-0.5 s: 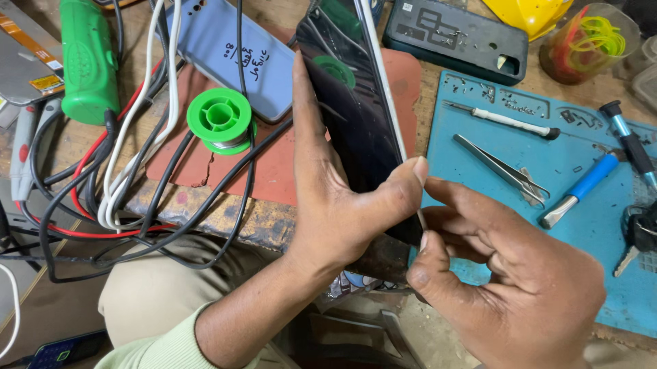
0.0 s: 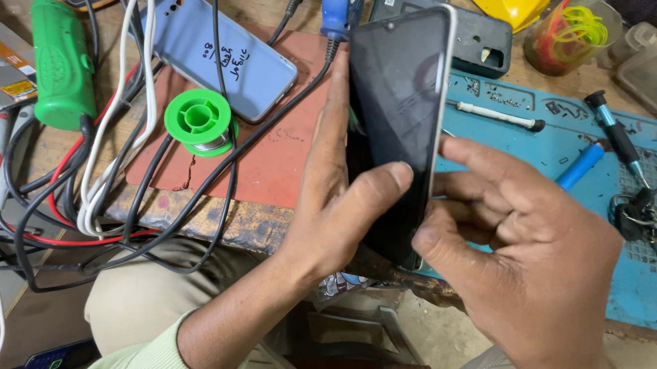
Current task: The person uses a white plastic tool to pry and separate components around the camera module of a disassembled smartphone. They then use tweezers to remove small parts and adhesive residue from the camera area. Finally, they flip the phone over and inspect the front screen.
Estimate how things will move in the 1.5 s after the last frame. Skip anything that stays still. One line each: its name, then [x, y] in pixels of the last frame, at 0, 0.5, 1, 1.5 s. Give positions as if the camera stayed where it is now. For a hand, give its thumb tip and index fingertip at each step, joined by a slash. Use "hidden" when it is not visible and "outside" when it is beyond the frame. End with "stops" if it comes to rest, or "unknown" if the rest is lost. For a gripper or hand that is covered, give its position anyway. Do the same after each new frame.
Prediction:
black-screen smartphone: [398, 128] [413, 133] [419, 152] [410, 152]
left hand: [404, 184]/[341, 59] [405, 198]/[351, 59] [427, 223]/[366, 72] [414, 217]/[367, 69]
right hand: [426, 222]/[454, 143] [440, 175]/[465, 103] [468, 145]/[496, 50] [473, 130]/[472, 72]

